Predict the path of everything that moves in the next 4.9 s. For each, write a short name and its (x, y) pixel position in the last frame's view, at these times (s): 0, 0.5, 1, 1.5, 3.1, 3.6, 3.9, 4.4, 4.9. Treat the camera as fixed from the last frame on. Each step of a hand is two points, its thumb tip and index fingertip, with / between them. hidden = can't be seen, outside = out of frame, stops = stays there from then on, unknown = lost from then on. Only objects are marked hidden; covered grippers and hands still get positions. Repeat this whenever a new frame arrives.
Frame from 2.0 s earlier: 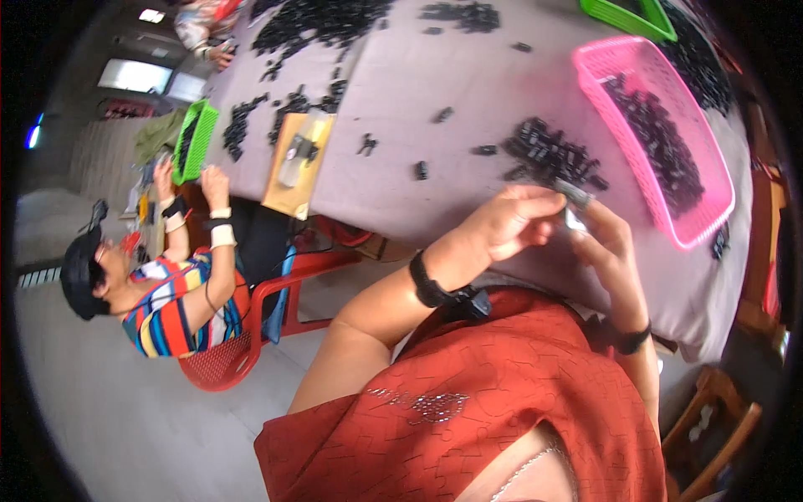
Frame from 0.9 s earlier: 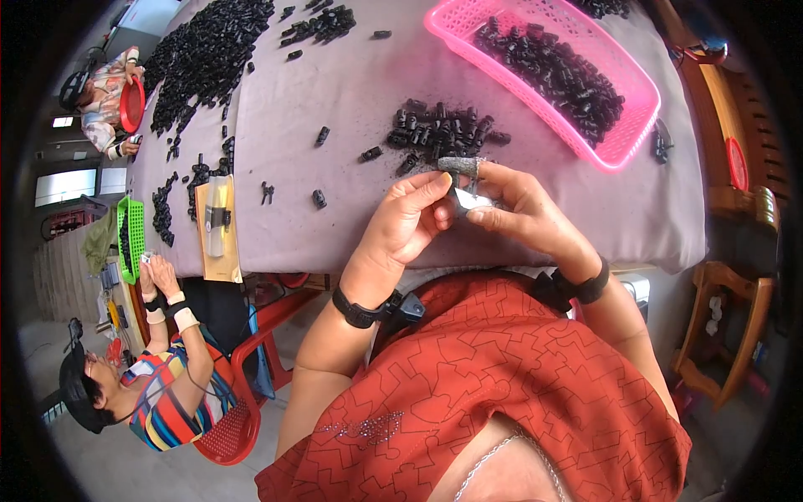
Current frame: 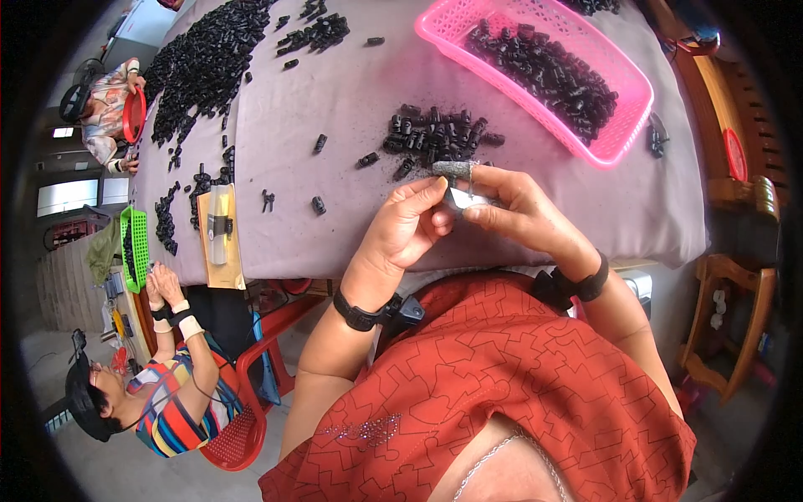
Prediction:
small knife with patterned handle: (470, 201) (470, 204) (485, 190) (510, 180) (511, 167) (507, 175) (479, 228) (480, 220) (484, 213)
black plastic part: (447, 197) (446, 198) (450, 181) hidden hidden hidden hidden hidden hidden
black plastic part: hidden hidden hidden hidden (419, 176) (444, 193) (453, 201) (456, 214) (444, 203)
left hand: (437, 178)/(457, 184) (437, 179)/(454, 186) (439, 172)/(457, 176) (548, 81)/(547, 74) (417, 169)/(415, 165) (430, 185)/(439, 179) (439, 193)/(450, 187) (445, 201)/(457, 196) (426, 197)/(437, 181)
right hand: (467, 209)/(448, 185) (465, 211)/(449, 186) (485, 201)/(465, 177) (509, 196)/(499, 184) (508, 179)/(509, 179) (504, 192)/(492, 163) (478, 243)/(460, 188) (478, 233)/(458, 194) (482, 228)/(460, 189)

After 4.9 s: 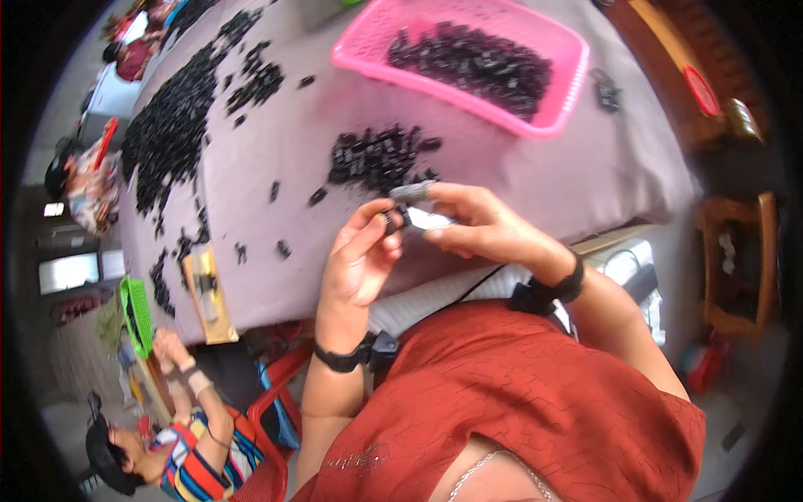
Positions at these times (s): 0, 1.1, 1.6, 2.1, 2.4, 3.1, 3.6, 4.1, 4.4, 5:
small knife with patterned handle: (430, 221) (429, 234) (429, 237) (433, 227) (431, 235) (469, 159) (464, 169) stops
black plastic part: (394, 221) (404, 227) (407, 231) (411, 226) (409, 227) hidden hidden hidden hidden hidden
left hand: (374, 219)/(384, 202) (391, 214)/(397, 200) (396, 215)/(396, 196) (398, 218)/(404, 193) (394, 213)/(401, 190) (398, 186)/(394, 170) (385, 190)/(383, 178) (357, 203)/(358, 189) (364, 202)/(366, 189) (393, 204)/(395, 189)
right hand: (430, 236)/(403, 203) (430, 253)/(401, 206) (429, 250)/(401, 205) (431, 241)/(406, 221) (430, 248)/(402, 214) (469, 170)/(452, 140) (503, 162)/(482, 132) (609, 115)/(615, 105) (602, 96)/(612, 82) (594, 95)/(600, 80)

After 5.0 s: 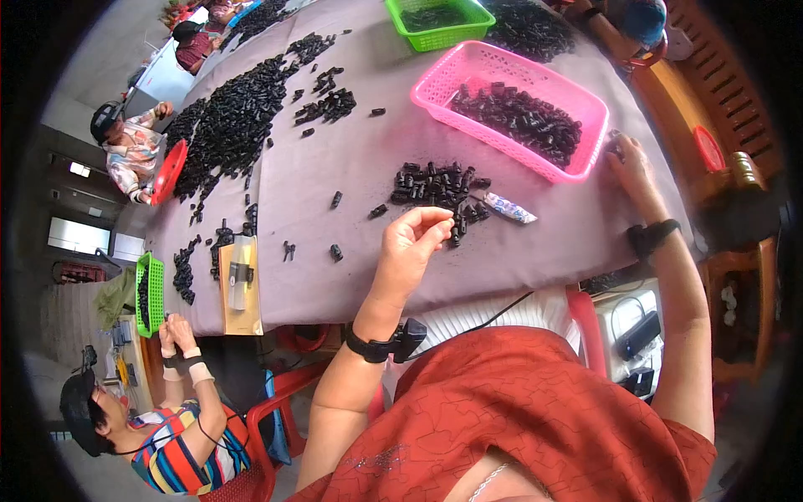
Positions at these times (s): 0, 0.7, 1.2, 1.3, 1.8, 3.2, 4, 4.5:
round red plate: (169, 172) (169, 172) (169, 172) (169, 172) (169, 172) (169, 172) (169, 172) (295, 211)
handful of black plastic pieces: (615, 147) (605, 151) (618, 162) (612, 188) (571, 223) (460, 209) hidden hidden
left hand: (446, 224)/(449, 213) (549, 214)/(555, 216) (587, 185)/(596, 203) (591, 179)/(607, 203) (575, 201)/(586, 209) (449, 182)/(470, 186) (323, 171)/(359, 159) (315, 244)/(335, 239)
right hand: (611, 154)/(616, 141) (612, 165)/(610, 151) (621, 179)/(612, 166) (612, 203)/(604, 188) (613, 174)/(606, 160) (547, 222)/(533, 192) (542, 244)/(541, 223) (550, 243)/(554, 235)

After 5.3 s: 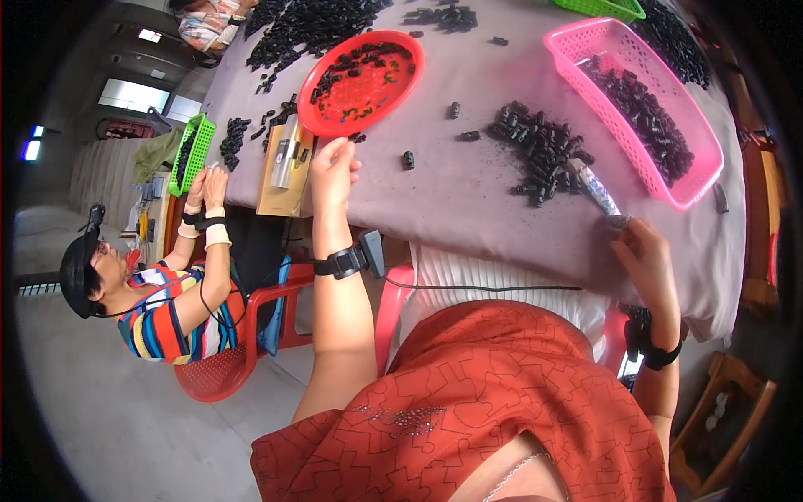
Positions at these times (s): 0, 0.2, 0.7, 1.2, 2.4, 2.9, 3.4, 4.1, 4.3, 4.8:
small knife with patterned handle: (596, 190) (596, 190) (596, 190) (596, 190) (596, 190) (603, 183) (591, 182) (619, 203) (606, 220) (599, 215)
round red plate: (360, 83) (370, 63) stops
left hand: (347, 143)/(345, 138) (367, 141)/(349, 131) (370, 134)/(356, 117) (361, 143)/(357, 139) (370, 133)/(361, 128) (476, 146)/(466, 125) (538, 206)/(539, 184) (531, 195)/(533, 178) (528, 192)/(528, 178) (414, 79)/(427, 89)
right hand: (619, 246)/(630, 246) (618, 247)/(630, 246) (618, 249)/(628, 244) (618, 248)/(628, 244) (620, 247)/(632, 246) (623, 231)/(632, 224) (605, 204)/(606, 177) (621, 215)/(614, 189) (602, 231)/(602, 215) (596, 225)/(597, 218)

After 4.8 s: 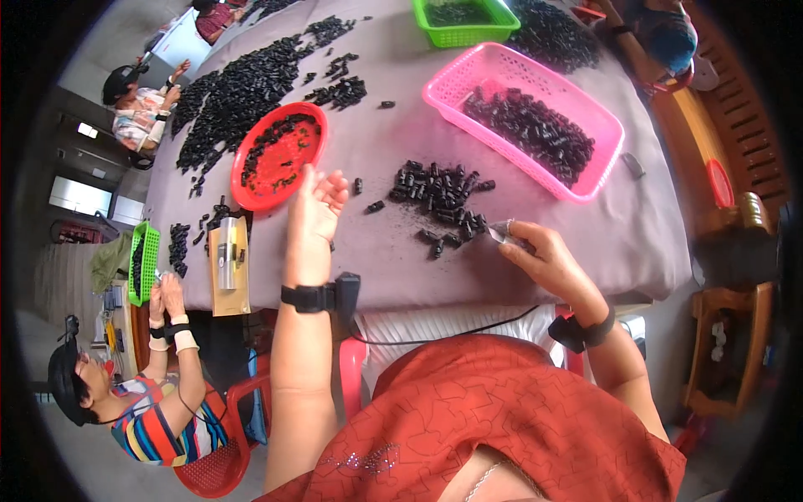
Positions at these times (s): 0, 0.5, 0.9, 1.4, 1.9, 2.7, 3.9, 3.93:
small knife with patterned handle: (506, 237) (502, 242) (500, 244) (499, 249) (500, 252) (500, 250) (470, 270) (470, 272)
round red plate: (280, 156) (278, 143) (348, 42) (470, 7) (489, 11) hidden hidden hidden
black plastic part: hidden hidden hidden hidden hidden (423, 240) (449, 252) (449, 253)
left hand: (315, 167)/(329, 171) (284, 173)/(289, 170) (331, 75)/(334, 76) (444, 20)/(444, 24) (456, 20)/(458, 31) (413, 246)/(415, 234) (441, 256)/(446, 249) (442, 258)/(445, 250)
right hand: (505, 248)/(506, 241) (501, 253)/(506, 247) (502, 256)/(505, 245) (503, 261)/(504, 247) (502, 265)/(506, 254) (501, 265)/(503, 251) (469, 282)/(460, 249) (469, 283)/(460, 250)

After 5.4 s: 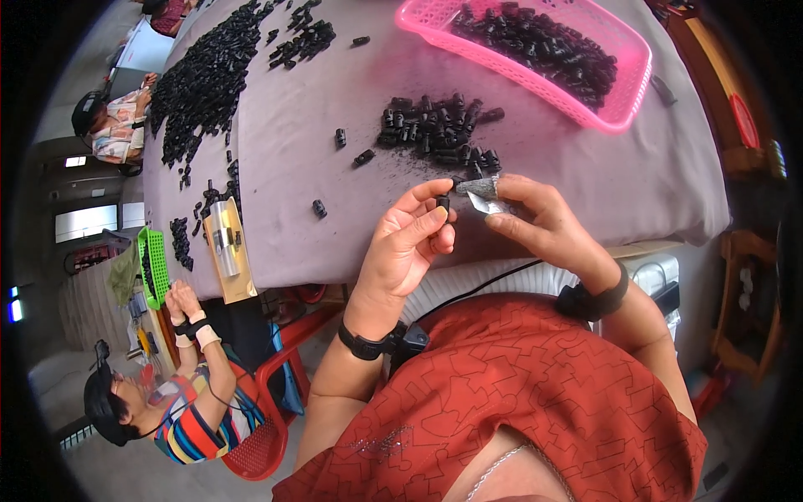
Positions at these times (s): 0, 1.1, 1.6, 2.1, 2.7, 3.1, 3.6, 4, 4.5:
small knife with patterned handle: (491, 207) (485, 219) (485, 221) (486, 216) (491, 210) (512, 174) (520, 159) stops
black plastic part: (443, 205) (456, 211) (457, 211) (459, 212) (463, 206) (443, 85) hidden hidden hidden
black plastic part: (364, 158) (364, 158) (364, 158) (364, 158) (364, 158) (364, 158) (364, 158) (364, 158) (383, 161)
left hand: (433, 209)/(443, 189) (447, 200)/(451, 185) (447, 201)/(451, 186) (449, 199)/(456, 186) (455, 197)/(458, 179) (426, 79)/(434, 65) (350, 106)/(359, 91) (343, 162)/(343, 156) (386, 170)/(378, 157)
right hand: (490, 217)/(479, 200) (487, 235)/(466, 200) (486, 236)/(465, 198) (487, 226)/(463, 199) (492, 224)/(464, 192) (512, 191)/(504, 169) (519, 174)/(515, 159) stops

